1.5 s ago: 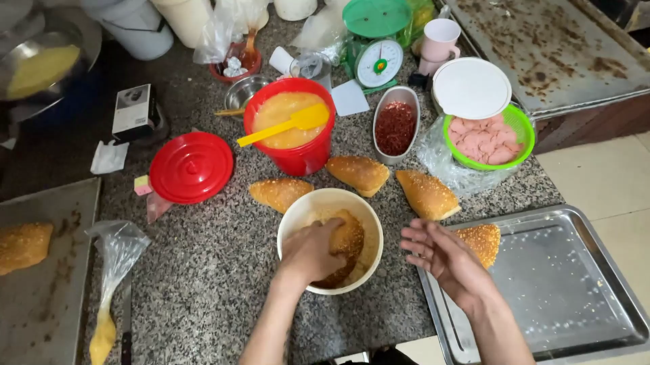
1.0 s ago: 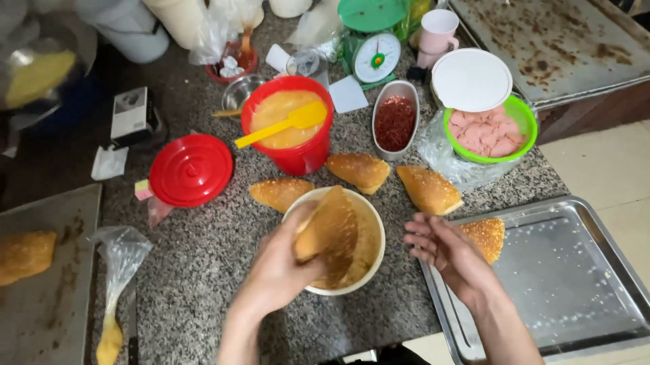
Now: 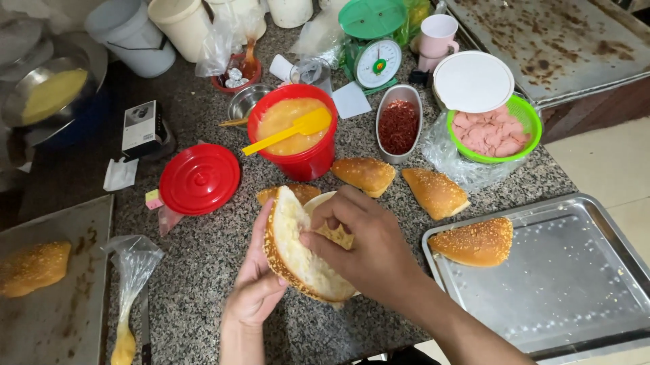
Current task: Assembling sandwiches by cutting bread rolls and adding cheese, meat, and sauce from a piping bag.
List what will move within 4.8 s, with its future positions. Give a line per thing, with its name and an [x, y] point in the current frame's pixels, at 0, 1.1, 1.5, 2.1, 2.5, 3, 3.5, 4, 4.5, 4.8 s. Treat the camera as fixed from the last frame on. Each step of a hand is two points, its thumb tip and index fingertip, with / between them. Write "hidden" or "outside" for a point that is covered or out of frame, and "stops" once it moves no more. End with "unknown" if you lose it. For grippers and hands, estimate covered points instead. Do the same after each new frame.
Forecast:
cheese-topped sesame bread half: [298, 248] [278, 248] [249, 239] [241, 228] [214, 230] [226, 239] [515, 230] [589, 230] [573, 219] [570, 219]
left hand: [288, 279]/[273, 199] [257, 279]/[252, 215] [236, 272]/[235, 217] [237, 260]/[215, 183] [226, 254]/[188, 194] [236, 276]/[213, 200] [514, 270]/[451, 220] [580, 282]/[540, 251] [563, 255]/[528, 242] [562, 256]/[526, 243]
right hand: [306, 236]/[318, 227] [355, 249]/[352, 248] [348, 249]/[345, 234] [301, 273]/[291, 276] [327, 253]/[317, 251] [351, 270]/[350, 244] [539, 268]/[538, 229] [609, 246]/[598, 233] [589, 228]/[578, 221] [586, 225]/[576, 221]

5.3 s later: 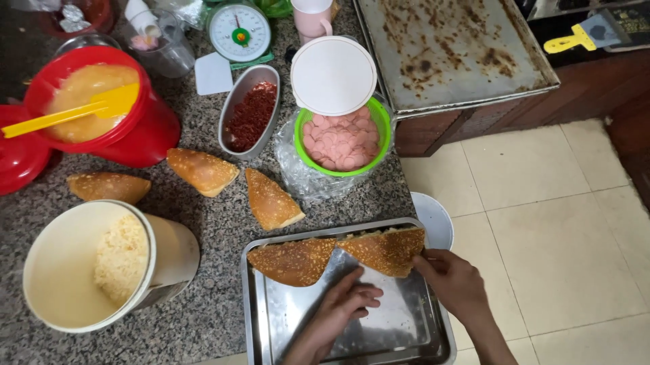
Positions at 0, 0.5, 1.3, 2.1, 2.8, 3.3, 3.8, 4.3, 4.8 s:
ham-filled sesame bread roll: outside outside outside outside outside outside outside [44, 285] [56, 283]
left hand: [374, 295]/[364, 268] [258, 309]/[260, 293] outside outside outside outside outside outside/[46, 248] outside
right hand: [415, 260]/[422, 256] [299, 269]/[297, 251] outside/[3, 265] [60, 282]/[75, 250] [36, 288]/[64, 254] [35, 290]/[67, 254] [42, 269]/[68, 250] [115, 290]/[135, 265] [112, 319]/[122, 297]

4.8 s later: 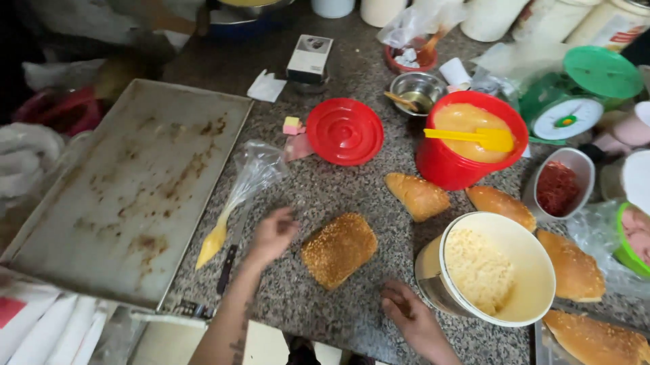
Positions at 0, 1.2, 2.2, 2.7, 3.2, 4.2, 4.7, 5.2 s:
black-handled knife: [234, 245] [340, 259] [340, 251] [342, 249] stops
left hand: [296, 230]/[294, 211] [333, 298]/[324, 283] [335, 299]/[324, 283] [339, 301]/[326, 283] [339, 298]/[330, 292] [343, 292]/[336, 292] [341, 306]/[330, 300] [344, 296]/[337, 297]
right hand: [385, 301]/[382, 284] [363, 310]/[365, 296] [359, 318]/[363, 302] [347, 276]/[353, 257] [339, 270]/[343, 247] stops

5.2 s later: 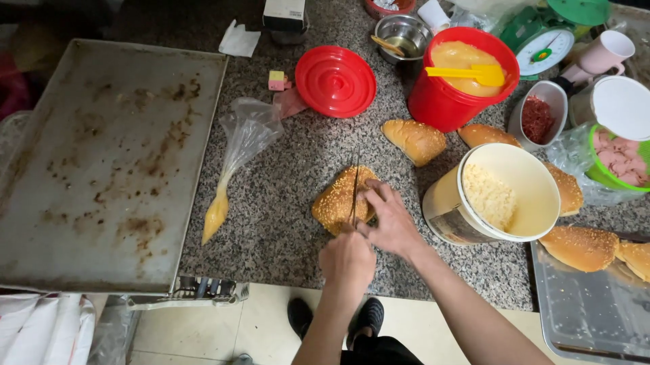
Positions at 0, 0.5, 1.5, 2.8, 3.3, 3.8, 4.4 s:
black-handled knife: [354, 196] [355, 200] [354, 203] [353, 203] [351, 221] [352, 212] [349, 219]
left hand: [366, 245]/[357, 248] [367, 252]/[360, 262] [363, 242]/[352, 247] [362, 239]/[354, 242] [361, 256]/[350, 259] [360, 243]/[345, 241] [354, 248]/[346, 254]

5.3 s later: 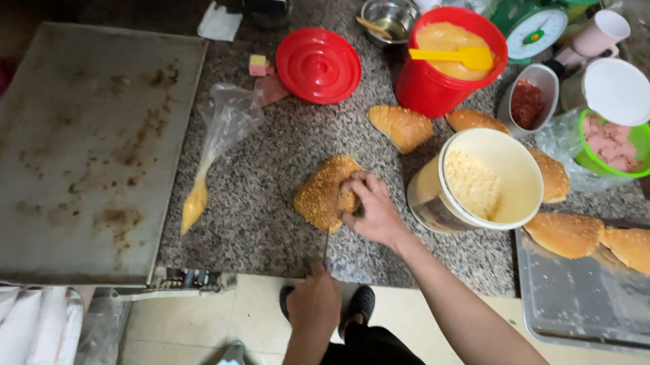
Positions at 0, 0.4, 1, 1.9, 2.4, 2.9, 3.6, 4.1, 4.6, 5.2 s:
ham-filled sesame bread roll: [326, 193] [326, 193] [326, 193] [326, 193] [326, 193] [333, 197] [311, 200] [326, 201] [305, 205] [291, 150]
ham-filled sesame bread half: hidden hidden hidden hidden hidden hidden [365, 182] [380, 189] [357, 189] [363, 156]
black-handled knife: [327, 243] [326, 247] [325, 246] [311, 317] [308, 322] [290, 272] [281, 171] [293, 104] stops
left hand: [331, 273]/[322, 274] [330, 284]/[313, 266] [328, 277]/[323, 282] [314, 336]/[298, 319] [314, 347]/[300, 335] [268, 328]/[269, 318] [262, 216]/[256, 214] [338, 171]/[312, 165] [308, 191]/[300, 174] [296, 154]/[267, 136]
right hand: [341, 216]/[341, 194] [341, 218]/[341, 195] [343, 218]/[341, 194] [341, 217]/[341, 194] [354, 171]/[373, 162] [353, 164]/[349, 168] [400, 166]/[373, 162] [406, 172]/[398, 167] [352, 166]/[362, 165] [330, 156]/[315, 142]

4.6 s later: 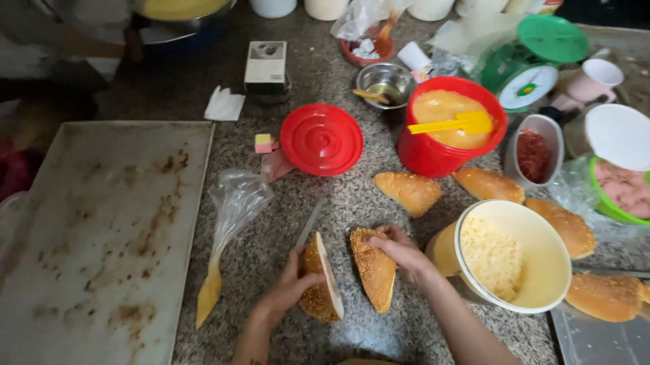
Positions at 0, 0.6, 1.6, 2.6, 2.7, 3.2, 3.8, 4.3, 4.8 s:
ham-filled sesame bread roll: [320, 278] [302, 227] [329, 242] [338, 241] [331, 252] [338, 236] [335, 234] [339, 228] [344, 223]
ham-filled sesame bread half: [373, 268] [377, 249] stops
clear piping bag of yellow sauce: [225, 235] [225, 235] [123, 264] [204, 319] [181, 313] [202, 336] [147, 337] [153, 361] [115, 326]
left hand: [323, 272]/[313, 248] [308, 243]/[278, 221] [140, 233]/[163, 263] [259, 253]/[305, 297] [229, 246]/[279, 276] [264, 259]/[281, 303] [190, 274]/[244, 307] [196, 300]/[250, 330] [152, 264]/[210, 301]
right hand: [365, 240]/[374, 233] [343, 242]/[326, 224] [362, 250]/[340, 233] [346, 284]/[327, 239] [346, 282]/[327, 233] [355, 262]/[325, 236] [365, 249]/[338, 222] [370, 242]/[346, 211] [378, 238]/[356, 210]

